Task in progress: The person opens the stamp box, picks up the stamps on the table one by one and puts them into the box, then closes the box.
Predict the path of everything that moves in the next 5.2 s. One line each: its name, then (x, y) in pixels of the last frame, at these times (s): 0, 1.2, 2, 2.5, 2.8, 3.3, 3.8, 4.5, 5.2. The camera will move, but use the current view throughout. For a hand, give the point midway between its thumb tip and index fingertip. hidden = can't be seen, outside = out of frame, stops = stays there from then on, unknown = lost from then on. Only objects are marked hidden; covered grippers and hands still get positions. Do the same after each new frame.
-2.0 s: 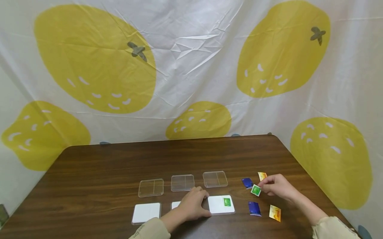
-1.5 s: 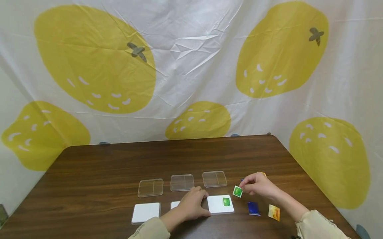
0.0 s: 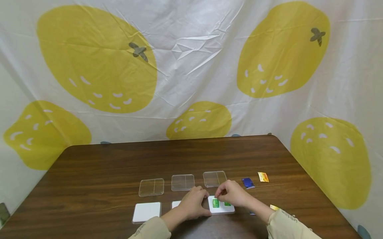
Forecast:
left hand: (211, 201) (206, 198) (182, 203) (179, 206) stops
right hand: (218, 194) (222, 192) (227, 191) (229, 189) (231, 185) (240, 175) (245, 173) (247, 178) (246, 179)

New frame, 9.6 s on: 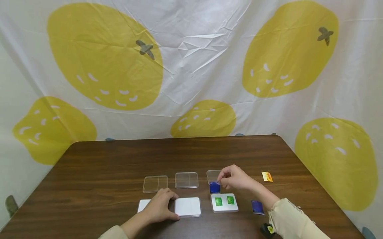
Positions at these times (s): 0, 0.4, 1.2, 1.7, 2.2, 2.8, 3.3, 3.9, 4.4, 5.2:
dark blue stamp: (215, 188) (206, 193) (194, 203) stops
right hand: (220, 179) (211, 184) (200, 193) (199, 193) (199, 195) (199, 195) (199, 195) (209, 191) (224, 189) (252, 192)

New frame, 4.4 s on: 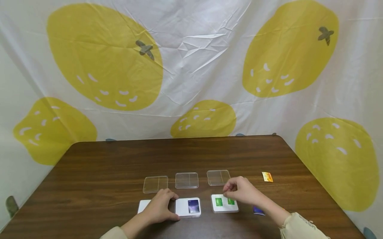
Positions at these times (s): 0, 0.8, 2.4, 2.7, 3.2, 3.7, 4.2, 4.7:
dark blue stamp: (258, 210) (258, 210) (258, 207) (257, 205) (259, 207) (257, 205) (242, 202) (211, 202)
right hand: (224, 190) (252, 193) (257, 199) (259, 196) (261, 197) (259, 195) (244, 190) (217, 190)

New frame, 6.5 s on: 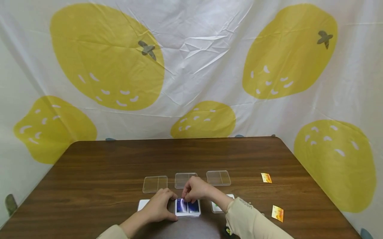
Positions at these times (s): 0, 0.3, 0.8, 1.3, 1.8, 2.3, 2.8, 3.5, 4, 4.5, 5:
left hand: (181, 204) (180, 203) (181, 204) (171, 200) (150, 204) (147, 205) stops
right hand: (188, 195) (188, 195) (189, 194) (202, 192) (223, 192) (242, 183) (264, 172) stops

